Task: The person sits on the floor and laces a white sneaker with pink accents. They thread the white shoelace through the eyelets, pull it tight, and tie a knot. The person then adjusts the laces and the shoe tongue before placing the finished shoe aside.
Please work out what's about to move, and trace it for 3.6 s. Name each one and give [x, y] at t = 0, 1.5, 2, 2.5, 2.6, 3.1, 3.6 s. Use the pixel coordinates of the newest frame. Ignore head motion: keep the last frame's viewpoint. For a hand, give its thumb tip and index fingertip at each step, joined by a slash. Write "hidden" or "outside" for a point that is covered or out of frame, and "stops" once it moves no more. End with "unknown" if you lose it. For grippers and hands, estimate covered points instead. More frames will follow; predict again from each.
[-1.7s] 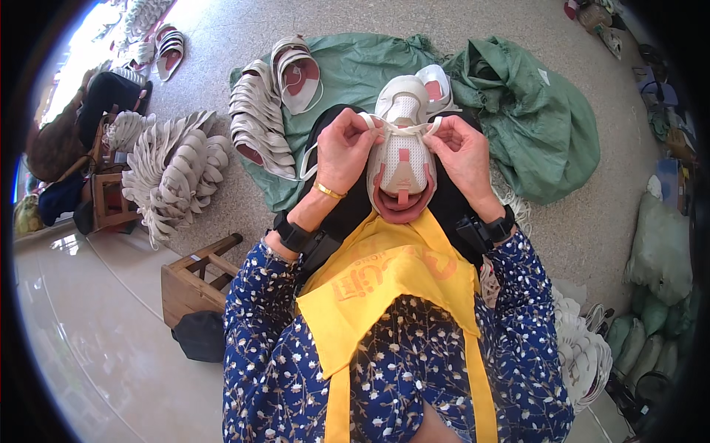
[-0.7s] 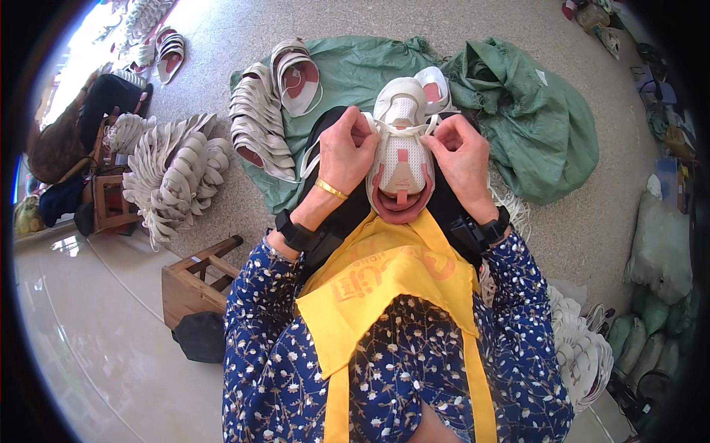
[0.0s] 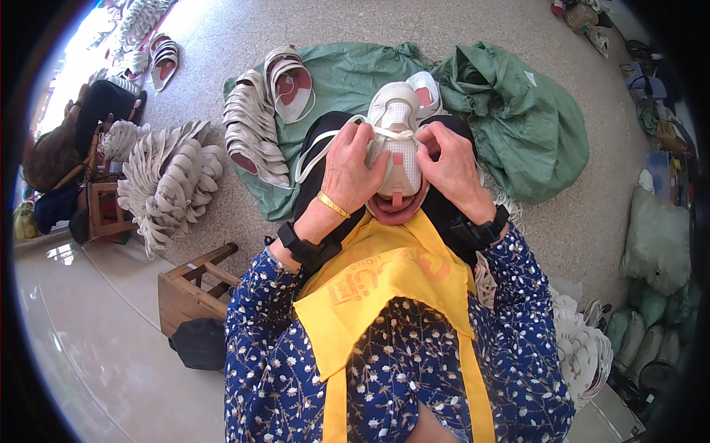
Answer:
left hand: [384, 152]/[371, 138] [374, 147]/[371, 141] [396, 153]/[392, 145] [392, 142]/[387, 145] [357, 133]/[349, 141] [223, 167]/[217, 168] [371, 136]/[364, 132]
right hand: [422, 147]/[425, 139] [385, 147]/[387, 144] [426, 125]/[430, 133] [423, 112]/[423, 123] [442, 135]/[443, 145] [537, 174]/[533, 172] [426, 161]/[427, 157]

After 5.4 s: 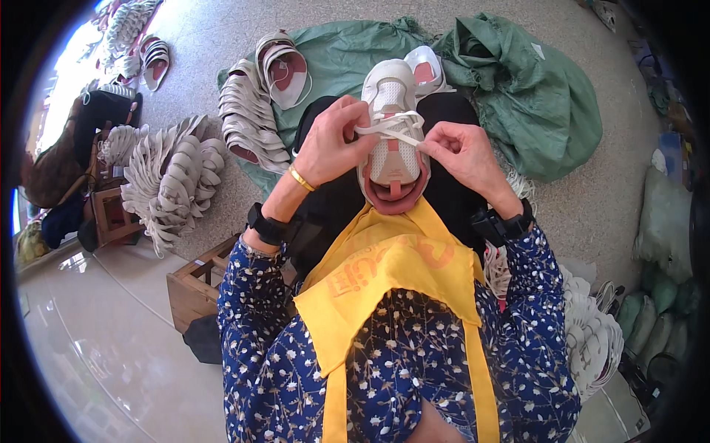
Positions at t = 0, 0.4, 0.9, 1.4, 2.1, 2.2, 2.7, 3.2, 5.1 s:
left hand: [374, 139]/[360, 130] [381, 139]/[369, 126] [380, 141]/[366, 137] [383, 142]/[368, 137] [349, 152]/[337, 148] [367, 136]/[353, 134] [380, 127]/[366, 125] [375, 135]/[363, 134] [367, 142]/[361, 139]
right hand: [422, 144]/[428, 144] [492, 169]/[496, 175] [408, 120]/[408, 109] [418, 121]/[417, 111] [417, 140]/[425, 128] [418, 136]/[427, 128] [400, 128]/[402, 120] [425, 145]/[430, 138] [423, 153]/[415, 143]

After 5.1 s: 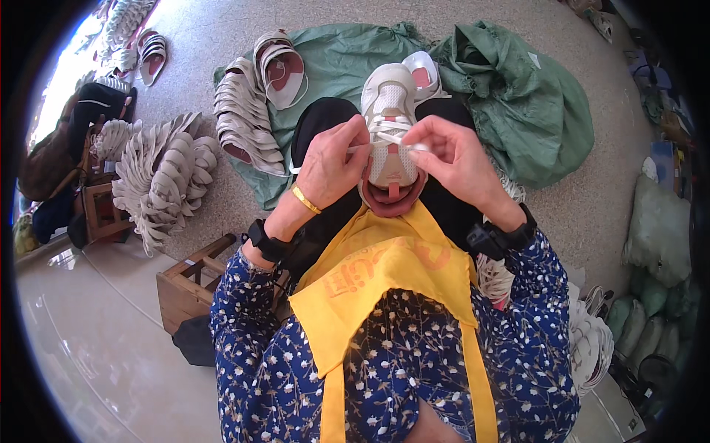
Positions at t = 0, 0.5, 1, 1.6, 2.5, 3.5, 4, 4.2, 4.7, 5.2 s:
left hand: [366, 145]/[360, 141] [361, 147]/[360, 142] [318, 150]/[311, 149] [188, 182]/[184, 185] [163, 149]/[160, 151] [348, 145]/[343, 142] [352, 139]/[348, 139] [354, 135]/[349, 136] [359, 138]/[351, 137] [359, 138]/[358, 134]
right hand: [421, 157]/[414, 147] [431, 144]/[432, 140] [468, 152]/[467, 148] [547, 182]/[544, 175] [546, 177]/[544, 183] [427, 130]/[419, 126] [418, 137]/[418, 134] stops

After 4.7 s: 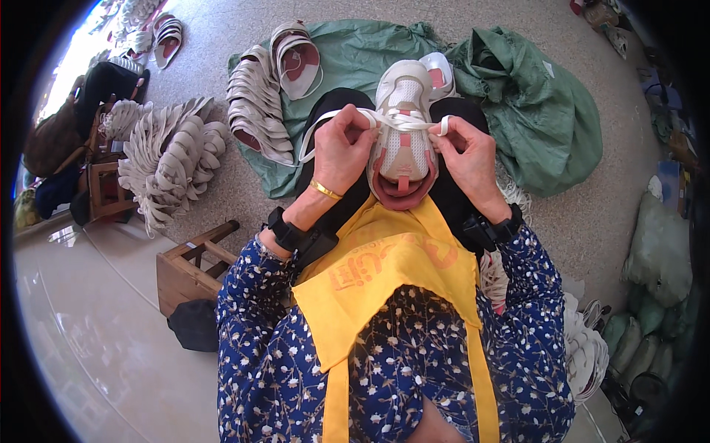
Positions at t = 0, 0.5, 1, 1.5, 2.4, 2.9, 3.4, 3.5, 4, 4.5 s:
left hand: [373, 131]/[365, 129] [374, 130]/[373, 125] [380, 130]/[368, 127] [388, 144]/[379, 129] [384, 140]/[379, 125] [383, 137]/[379, 123] [381, 139]/[373, 127] [383, 138]/[374, 127] [378, 132]/[374, 126] [377, 131]/[373, 127]
right hand: [436, 134]/[435, 131] [436, 133]/[434, 128] [431, 134]/[434, 130] [433, 148]/[437, 132] [438, 143]/[436, 133] [438, 136]/[436, 128] [405, 149]/[408, 143] [396, 140]/[398, 134] [388, 131]/[392, 129] [455, 134]/[457, 136]

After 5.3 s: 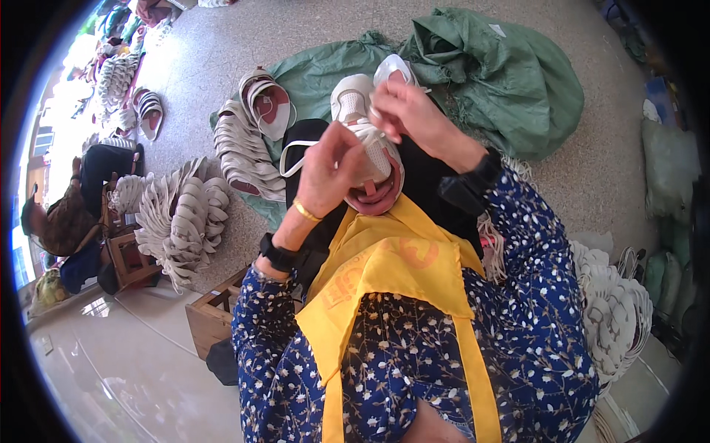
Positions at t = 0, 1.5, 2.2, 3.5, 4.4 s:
left hand: [357, 150]/[352, 149] [351, 159]/[339, 161] [352, 155]/[340, 159] [317, 172]/[307, 174] [311, 170]/[304, 174]
right hand: [375, 97]/[379, 110] [377, 137]/[383, 126] [364, 141]/[367, 140] [408, 132]/[413, 131] [326, 159]/[331, 161]

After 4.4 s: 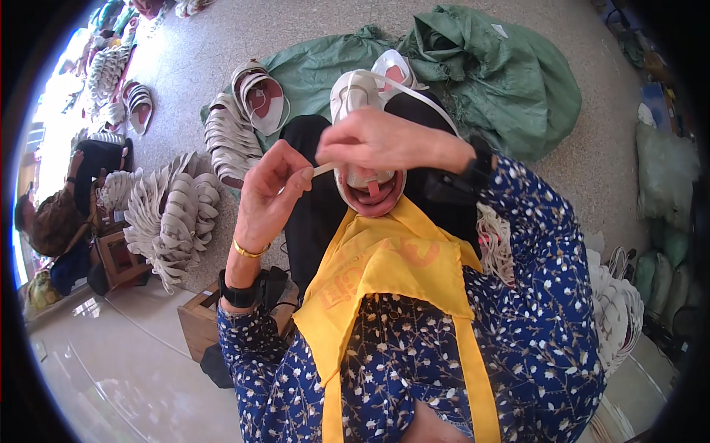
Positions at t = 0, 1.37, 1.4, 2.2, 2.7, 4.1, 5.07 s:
white shoelace: [357, 124] [360, 133] [360, 133] [361, 132] [361, 132] [352, 146] [359, 138]
left hand: [310, 170]/[303, 174] [352, 159]/[344, 157] [353, 159]/[344, 157] [354, 160]/[346, 158] [353, 157]/[346, 156] [212, 234]/[209, 235] [334, 162]/[324, 159]
right hand: [326, 159]/[330, 160] [384, 148]/[390, 145] [384, 148]/[390, 145] [386, 144]/[391, 142] [376, 142]/[380, 140] [363, 124]/[354, 119] [433, 128]/[434, 122]

